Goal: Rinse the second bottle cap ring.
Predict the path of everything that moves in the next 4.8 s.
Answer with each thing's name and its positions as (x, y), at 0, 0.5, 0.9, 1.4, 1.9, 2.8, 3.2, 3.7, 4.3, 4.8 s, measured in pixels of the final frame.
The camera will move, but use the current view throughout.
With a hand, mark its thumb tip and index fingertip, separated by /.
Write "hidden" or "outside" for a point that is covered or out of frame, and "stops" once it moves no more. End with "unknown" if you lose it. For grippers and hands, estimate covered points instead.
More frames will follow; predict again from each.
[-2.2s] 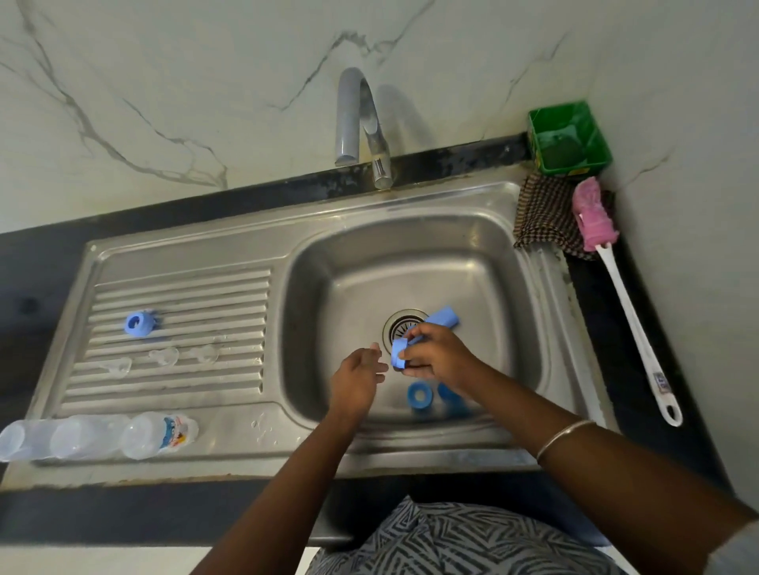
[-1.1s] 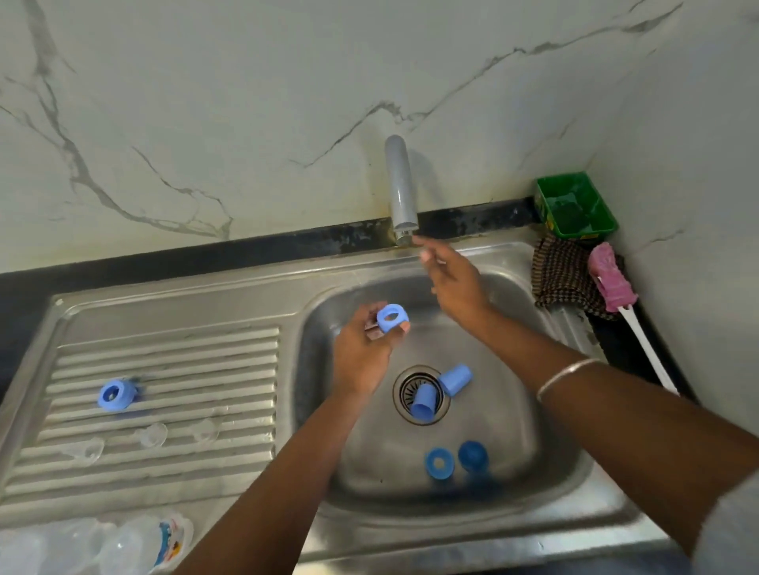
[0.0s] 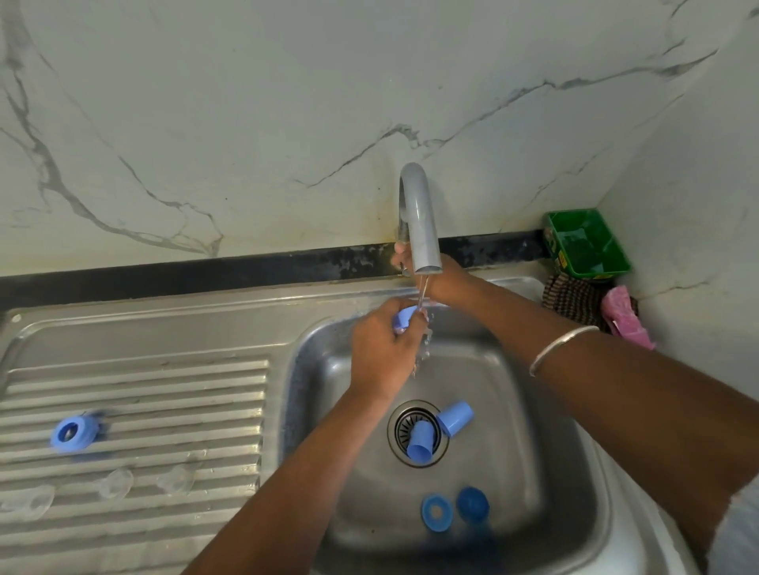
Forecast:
light blue bottle cap ring: (407, 317) (413, 326) (429, 320) (409, 330) (418, 330) (415, 327) (418, 334) (423, 326) (414, 319) (415, 377)
left hand: (419, 309)/(421, 314) (395, 309)/(423, 321) (417, 314)/(438, 327) (397, 313)/(409, 322) (384, 324)/(397, 333) (397, 317)/(399, 312) (404, 323)/(426, 329) (404, 307)/(427, 329) (434, 316)/(428, 316) (441, 384)/(423, 383)
right hand: (402, 266)/(392, 265) (413, 343)/(407, 314) (422, 337)/(419, 315) (399, 344)/(399, 335) (414, 323)/(420, 333) (407, 347)/(413, 319) (406, 343)/(417, 329) (411, 258)/(413, 254) (412, 263)/(422, 259) (446, 316)/(446, 338)

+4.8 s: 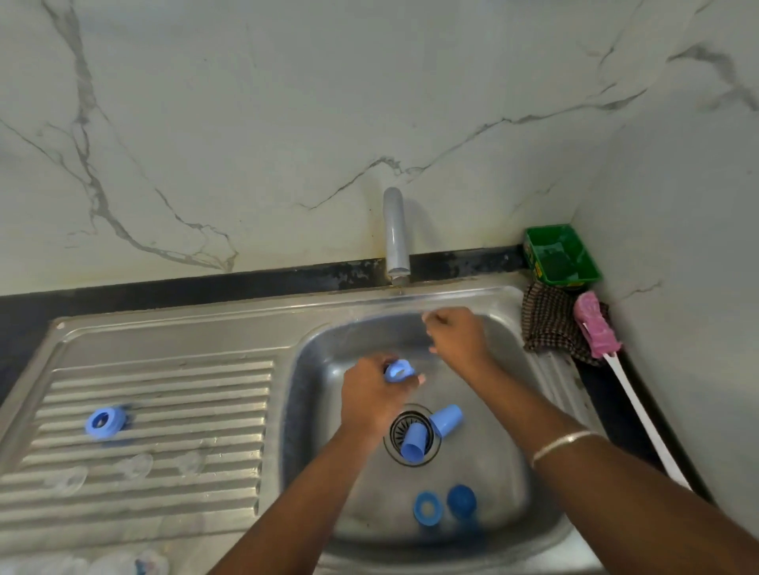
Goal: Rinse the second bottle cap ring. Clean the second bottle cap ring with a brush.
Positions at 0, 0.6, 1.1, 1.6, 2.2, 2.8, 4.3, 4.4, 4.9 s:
light blue bottle cap ring: (398, 371) (429, 441) (459, 431) (439, 416) (399, 425) (383, 433) (387, 438) (390, 444) (385, 463)
pink sponge bottle brush with white handle: (599, 333) (599, 333) (589, 313) (575, 307) (442, 402) (413, 418) (416, 449) (419, 451) (415, 445)
left hand: (422, 377)/(406, 377) (439, 447)/(431, 420) (480, 433)/(463, 420) (432, 386)/(436, 408) (386, 407)/(404, 434) (373, 427)/(400, 431) (373, 422)/(404, 434) (376, 428)/(408, 449) (385, 455)/(407, 467)
right hand: (429, 318)/(429, 339) (486, 403)/(477, 401) (598, 336)/(610, 314) (580, 352)/(606, 311) (445, 423)/(438, 385) (409, 429)/(397, 443) (403, 445)/(397, 467) (402, 451)/(393, 464) (425, 463)/(397, 458)

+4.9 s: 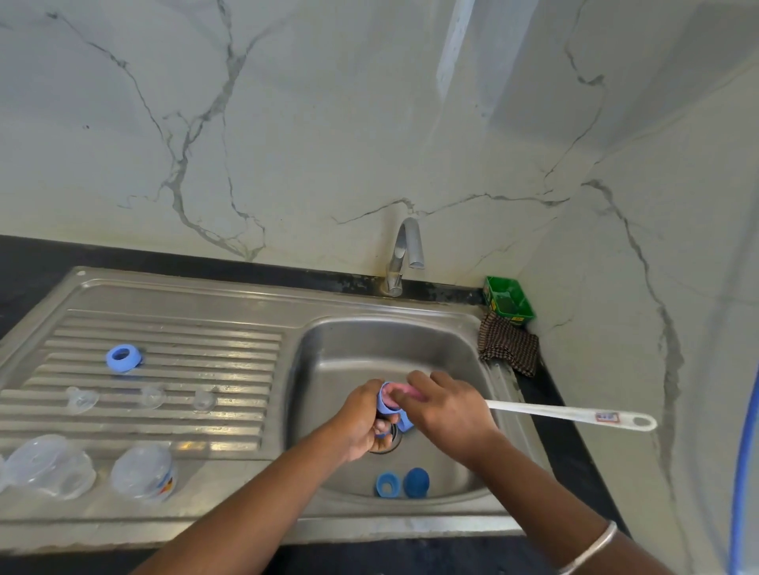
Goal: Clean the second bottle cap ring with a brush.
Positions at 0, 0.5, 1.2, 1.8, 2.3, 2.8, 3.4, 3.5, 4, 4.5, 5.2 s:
light blue bottle cap ring: (387, 398) (380, 391) (390, 396) (385, 398) (394, 399) (393, 399) (383, 401) (386, 402) (391, 419) (389, 429) (389, 404)
pink sponge bottle brush with white handle: (407, 394) (396, 396) (414, 381) (402, 395) (408, 382) (407, 390) (411, 425) (411, 425) (402, 402) (396, 407) (416, 409)
left hand: (386, 394)/(404, 400) (370, 379)/(385, 392) (382, 380)/(394, 394) (388, 391)/(401, 392) (393, 406)/(407, 410) (387, 372)/(406, 402) (395, 401)/(405, 411) (397, 402)/(406, 412) (391, 403)/(400, 417) (385, 408)/(400, 424) (384, 382)/(397, 409)
right hand: (419, 396)/(399, 391) (399, 392)/(390, 402) (404, 374)/(397, 370) (389, 406)/(390, 369) (397, 383)/(391, 363) (400, 399)/(391, 371) (413, 451)/(391, 429) (419, 443)/(396, 422) (401, 410)/(389, 389) (410, 420)/(389, 399) (405, 403)/(400, 402)

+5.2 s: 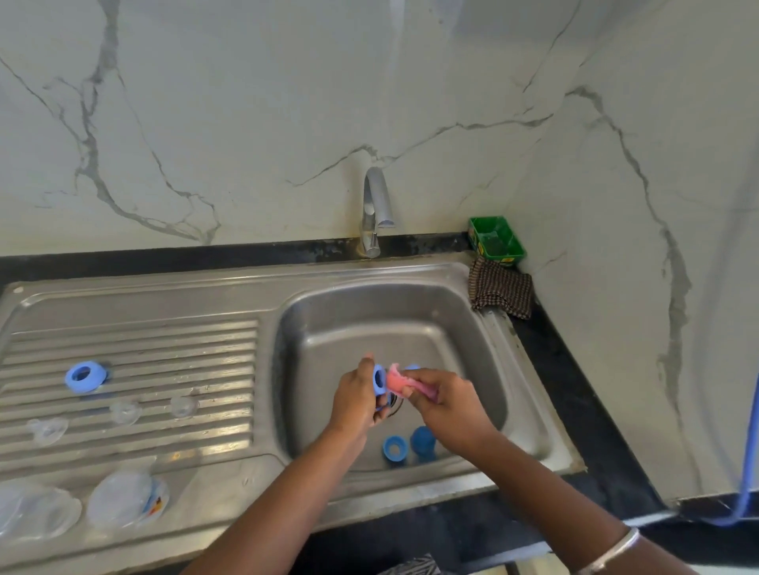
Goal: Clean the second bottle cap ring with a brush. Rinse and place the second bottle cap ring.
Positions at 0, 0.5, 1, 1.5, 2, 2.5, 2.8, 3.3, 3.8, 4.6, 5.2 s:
light blue bottle cap ring: (379, 379) (413, 335) (426, 313) (383, 296) (371, 274) (372, 275) (380, 292) (365, 286) (389, 295) (377, 290) (374, 295)
pink sponge bottle brush with white handle: (407, 383) (493, 292) (509, 274) (525, 291) stops
chrome tap handle: (369, 243) (369, 243) (369, 243) (369, 243) (371, 264) hidden hidden hidden (368, 238) (368, 238) (366, 244)
left hand: (371, 356)/(389, 383) (431, 342)/(411, 325) (442, 319)/(424, 307) (399, 300)/(382, 289) (375, 287)/(379, 259) (377, 290)/(381, 261) (375, 308)/(384, 282) (368, 295)/(371, 282) (377, 291)/(386, 278) (369, 279)/(380, 290) (377, 285)/(380, 289)
right hand: (394, 379)/(390, 377) (498, 309)/(490, 285) (507, 301)/(505, 274) (396, 248)/(388, 241) (365, 240)/(365, 252) (379, 241)/(376, 241) (372, 301)/(371, 280) (359, 285)/(358, 282) (385, 294)/(393, 293) (383, 287)/(371, 286) (361, 243)/(367, 250)

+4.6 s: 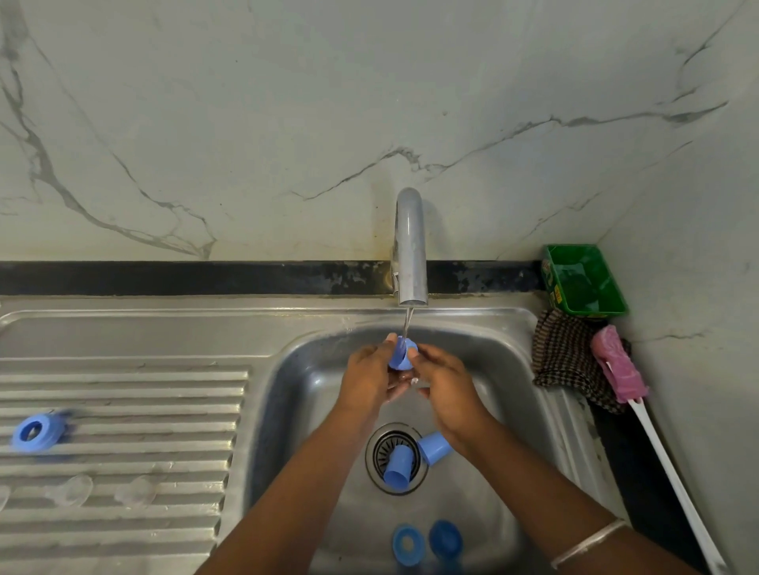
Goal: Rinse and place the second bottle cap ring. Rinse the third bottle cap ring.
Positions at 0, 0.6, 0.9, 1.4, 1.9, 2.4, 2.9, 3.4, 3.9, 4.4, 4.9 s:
light blue bottle cap ring: (402, 353) (398, 355) (403, 372) (367, 431) (379, 531) (415, 517) (402, 525) (260, 457) (112, 428) stops
left hand: (392, 336)/(407, 351) (403, 343)/(408, 346) (395, 345)/(412, 356) (389, 444)/(373, 426) (362, 512)/(377, 517) (349, 522)/(359, 504) (341, 529)/(348, 503) (234, 522)/(243, 502) (207, 510)/(221, 500) (209, 519)/(222, 503) (251, 503)/(266, 486)
right hand: (410, 350)/(394, 348) (386, 283)/(394, 295) (398, 283)/(405, 300) (391, 453)/(380, 408) (357, 550)/(384, 537) (402, 528)/(407, 504) (386, 541)/(389, 504) (248, 475)/(267, 460) (107, 445)/(107, 424) (100, 451)/(104, 410) (333, 447)/(338, 439)

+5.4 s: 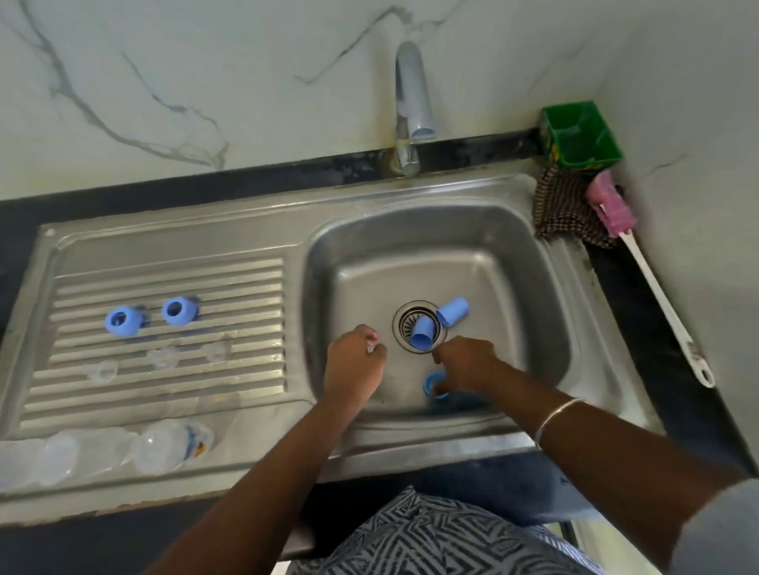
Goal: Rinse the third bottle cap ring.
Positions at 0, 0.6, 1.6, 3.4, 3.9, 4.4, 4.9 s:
teal blue bottle cap ring: (435, 384) (426, 394) (413, 334) (420, 209) (419, 222) (411, 219) (419, 229)
left hand: (376, 344)/(379, 338) (399, 346)/(399, 346) (431, 336)/(416, 314) (408, 191)/(433, 202) (409, 204)/(429, 210) (432, 223)/(424, 200) (434, 242)/(428, 220)
right hand: (431, 392)/(440, 368) (441, 385)/(431, 374) (427, 330)/(430, 336) unknown

